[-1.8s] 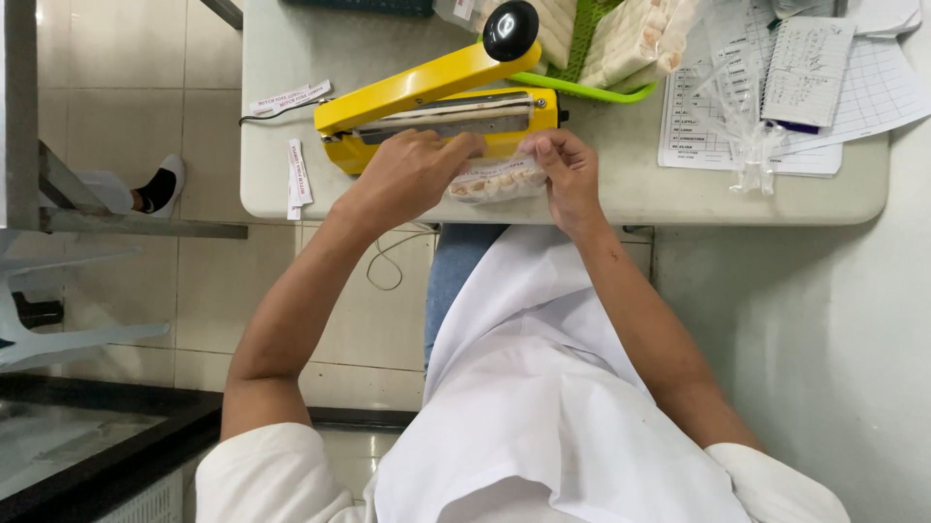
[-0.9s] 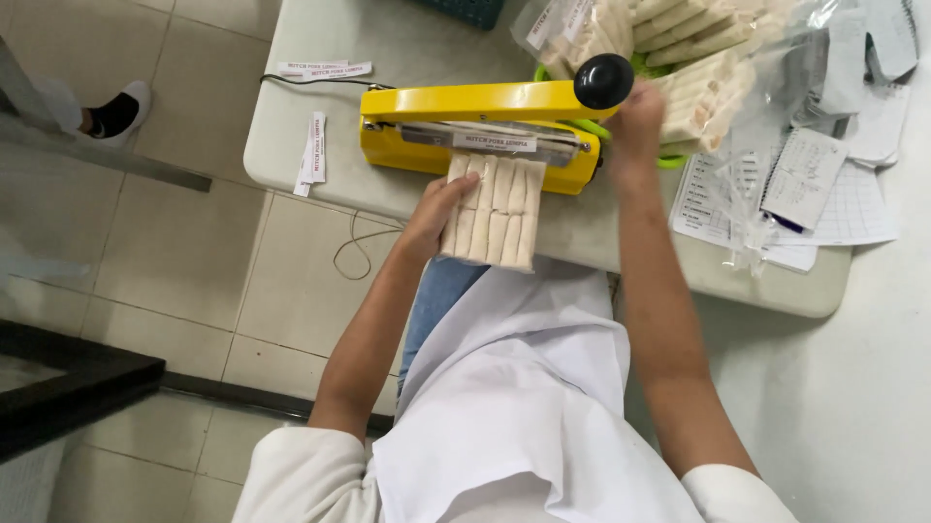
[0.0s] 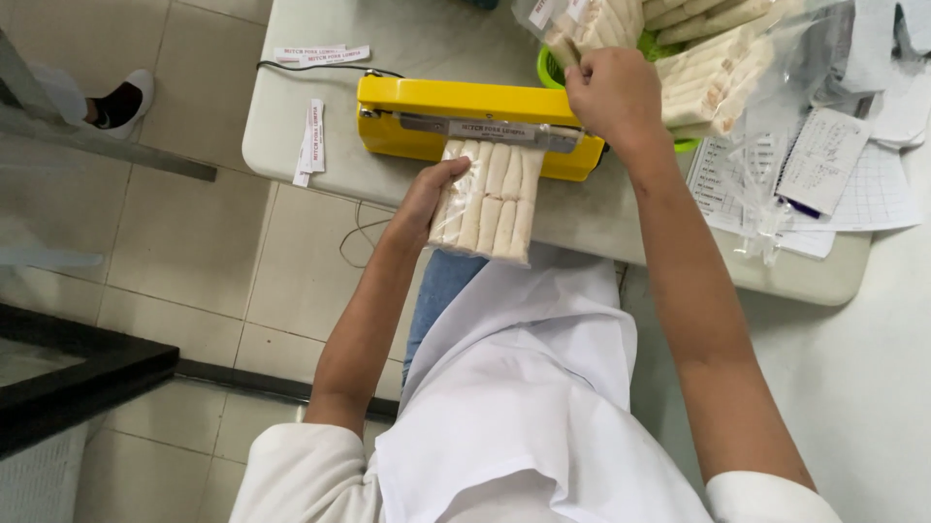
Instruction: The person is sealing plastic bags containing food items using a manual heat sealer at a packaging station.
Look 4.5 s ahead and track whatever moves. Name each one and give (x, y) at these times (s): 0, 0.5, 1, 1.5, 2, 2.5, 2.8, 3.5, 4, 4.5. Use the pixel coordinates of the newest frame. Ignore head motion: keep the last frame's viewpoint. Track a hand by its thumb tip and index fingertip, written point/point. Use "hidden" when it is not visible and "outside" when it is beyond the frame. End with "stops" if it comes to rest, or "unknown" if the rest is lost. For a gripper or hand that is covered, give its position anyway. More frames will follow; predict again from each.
yellow heat sealer: (480, 122) (477, 116) (480, 122) (514, 120) stops
clear bag of spring rolls: (487, 192) (487, 192) (484, 196) (544, 194) (925, 93) (740, 24) (698, 47) (587, 38) (630, 58) (630, 58)
clear bag of spring rolls: (589, 22) (589, 22) (589, 22) (589, 22) (589, 22) (606, 13) outside (428, 90) (525, 203) (561, 255)
left hand: (468, 164)/(482, 173) (474, 161)/(483, 170) (483, 163)/(483, 168) (545, 191)/(544, 165) outside outside outside (412, 43)/(417, 45) (450, 200)/(523, 139) (548, 262)/(551, 208)
right hand: (572, 72)/(597, 101) (579, 84)/(589, 109) (578, 88)/(583, 117) (711, 20)/outside outside outside outside outside (624, 170)/(616, 174) (650, 190)/(659, 189)

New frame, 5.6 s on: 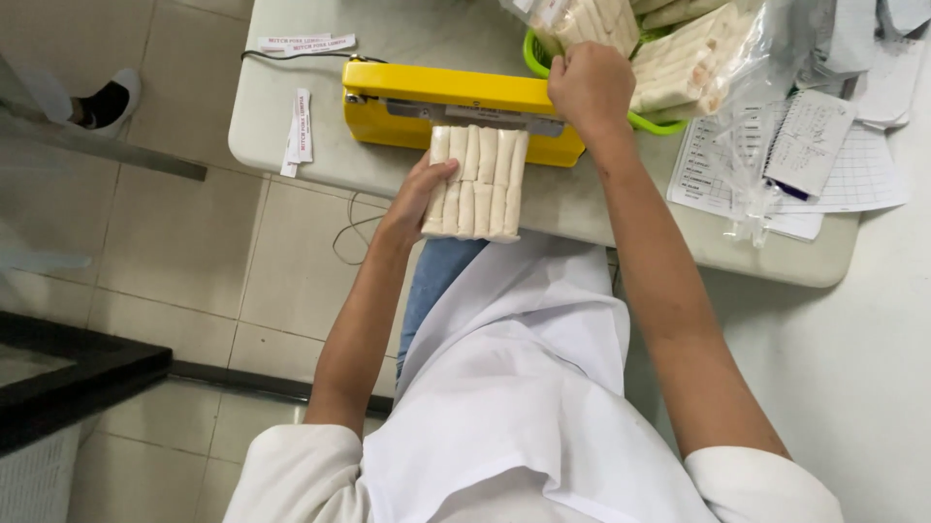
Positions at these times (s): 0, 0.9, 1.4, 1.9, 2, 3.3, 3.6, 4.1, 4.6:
yellow heat sealer: (465, 108) (472, 96) (510, 96) stops
clear bag of spring rolls: (585, 22) (585, 22) (585, 22) (585, 22) (585, 22) outside outside outside outside
clear bag of spring rolls: (477, 174) (483, 166) (566, 183) outside outside outside outside outside outside
clear bag of spring rolls: hidden hidden hidden hidden hidden (557, 5) outside outside outside
left hand: (457, 164)/(461, 142) (468, 157)/(470, 146) (553, 215)/(555, 161) outside (667, 25)/(634, 12) outside outside outside (720, 101)/(718, 97)
right hand: (559, 57)/(576, 88) (578, 41)/(587, 78) (662, 132)/(644, 143) outside outside outside/(651, 0) outside outside (745, 124)/(728, 142)

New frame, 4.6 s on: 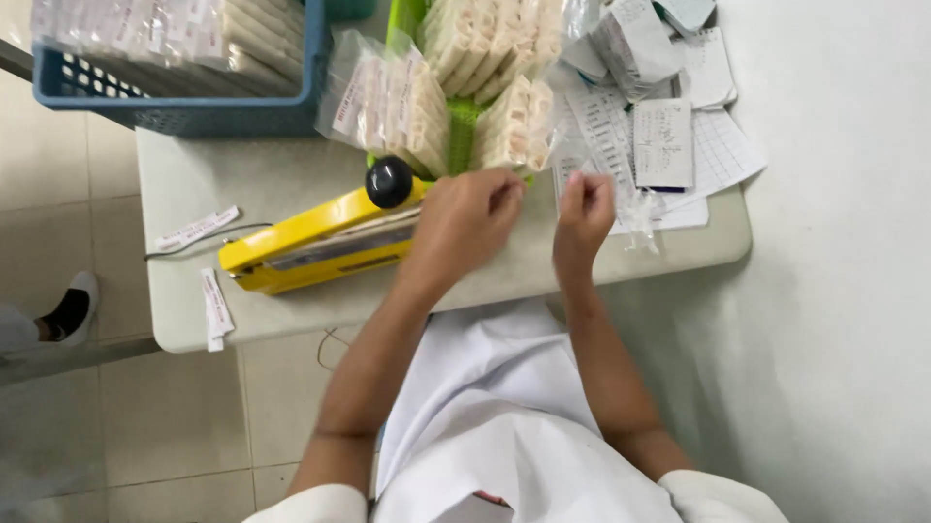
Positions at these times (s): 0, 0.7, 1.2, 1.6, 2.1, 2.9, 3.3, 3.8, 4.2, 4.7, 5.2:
clear bag of spring rolls: (512, 123) (522, 133) (494, 112) (528, 119) (540, 118) (547, 117) (553, 74) (558, 264) (524, 292) (534, 389) (428, 282)
clear bag of spring rolls: hidden (538, 146) (515, 117) (546, 121) (558, 123) (551, 130) stops
left hand: (516, 184)/(517, 176) (483, 111)/(470, 107) (496, 89)/(503, 100) (509, 83)/(504, 84) (522, 83)/(503, 89) (553, 167)/(542, 148) (538, 120)/(537, 117) (537, 245)/(515, 211) (510, 302)/(504, 267) (484, 446)/(509, 351) (412, 311)/(413, 285)
right hand: (572, 171)/(569, 188) (563, 103)/(529, 98) (522, 100)/(507, 95) (551, 85)/(515, 80) (569, 84)/(523, 77) (601, 120)/(617, 125) (662, 150)/(663, 147) (596, 243)/(591, 227) (549, 284)/(544, 270) (588, 368)/(586, 366) (452, 203)/(461, 215)

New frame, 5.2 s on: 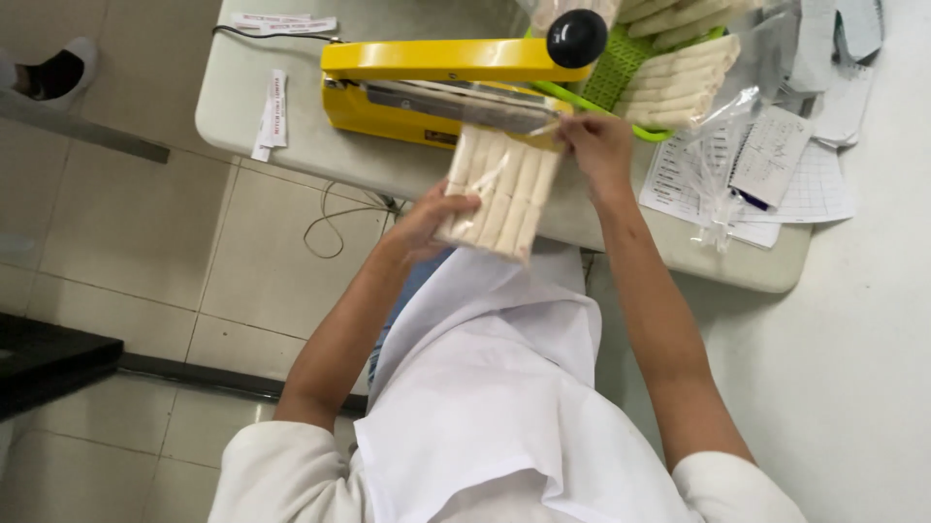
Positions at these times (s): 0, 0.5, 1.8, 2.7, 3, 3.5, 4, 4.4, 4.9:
clear bag of spring rolls: (502, 185) (451, 151) (452, 154) (508, 173) (525, 172) (532, 179) (529, 181) (533, 182) (537, 184)
white paper label strip: (275, 108) (275, 108) (275, 108) (275, 108) (282, 105) (290, 77) (507, 135) (559, 162) (573, 170)
left hand: (483, 202)/(485, 182) (433, 169)/(433, 136) (434, 156)/(428, 127) (459, 184)/(458, 146) (276, 117)/(272, 112) (283, 87)/(280, 90) (484, 127)/(480, 121) (548, 139)/(533, 146) (553, 143)/(546, 148)
right hand: (560, 118)/(561, 135) (590, 6)/(563, 28) (556, 60)/(560, 87) (544, 174)/(548, 169) (565, 172)/(563, 169) (584, 181)/(576, 166) (571, 178)/(569, 173) (568, 180)/(562, 170) (569, 179)/(563, 164)

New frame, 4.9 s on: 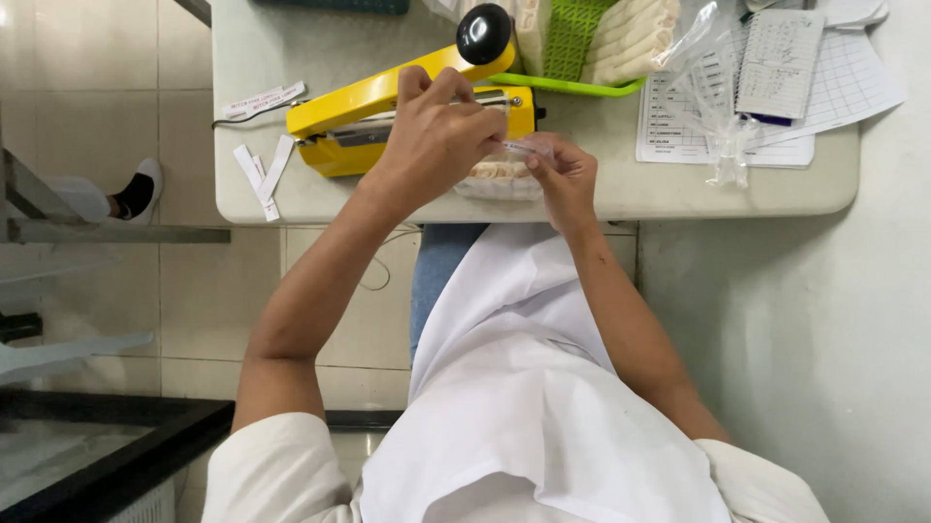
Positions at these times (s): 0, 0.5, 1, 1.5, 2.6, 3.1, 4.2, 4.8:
clear bag of spring rolls: (502, 171) (500, 168) (496, 170) (495, 168) (497, 163) (451, 181) (434, 174) (451, 176)
white paper label strip: (524, 148) (501, 152) (499, 156) (496, 154) (493, 151) (432, 120) (415, 112) (438, 126)
left hand: (496, 129)/(489, 136) (478, 153)/(483, 143) (467, 151)/(475, 148) (467, 150)/(477, 140) (491, 195)/(484, 151) (423, 155)/(437, 159) (408, 150)/(422, 151) (432, 178)/(438, 152)
right hand: (529, 157)/(523, 144) (533, 153)/(525, 143) (545, 144)/(529, 142) (549, 138)/(531, 141) (566, 126)/(546, 137) (515, 67)/(509, 74) (505, 43)/(519, 69) (485, 49)/outside

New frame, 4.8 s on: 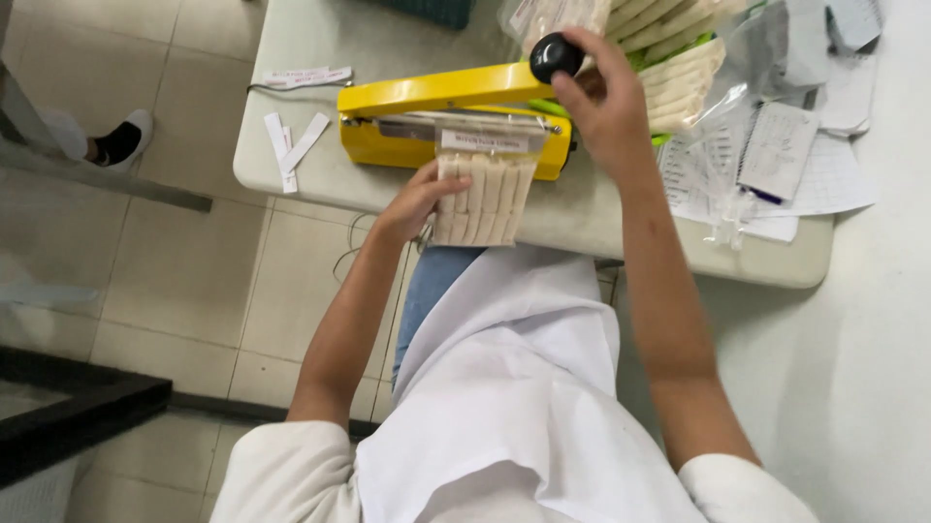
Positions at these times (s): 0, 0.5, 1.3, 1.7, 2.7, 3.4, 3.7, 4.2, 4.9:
clear bag of spring rolls: (483, 189) (676, 32) (607, 48) stops
clear bag of spring rolls: (681, 87) (681, 87) (701, 82) (645, 206) (561, 223) (520, 206) (464, 171) stops
left hand: (467, 186)/(475, 165) (694, 52)/(675, 38) (628, 136)/(625, 105) (629, 211)/(638, 155) (551, 221)/(555, 216) (504, 223)/(502, 189) (449, 190)/(450, 164) (440, 184)/(443, 164) (440, 181)/(441, 157)
right hand: (555, 83)/(566, 42) (767, 323)/(758, 316) (733, 96)/(721, 87) (748, 158)/(692, 166) (580, 222)/(578, 219) (565, 146)/(562, 158) (508, 105)/(514, 96) outside/(565, 16) (544, 87)/(553, 113)

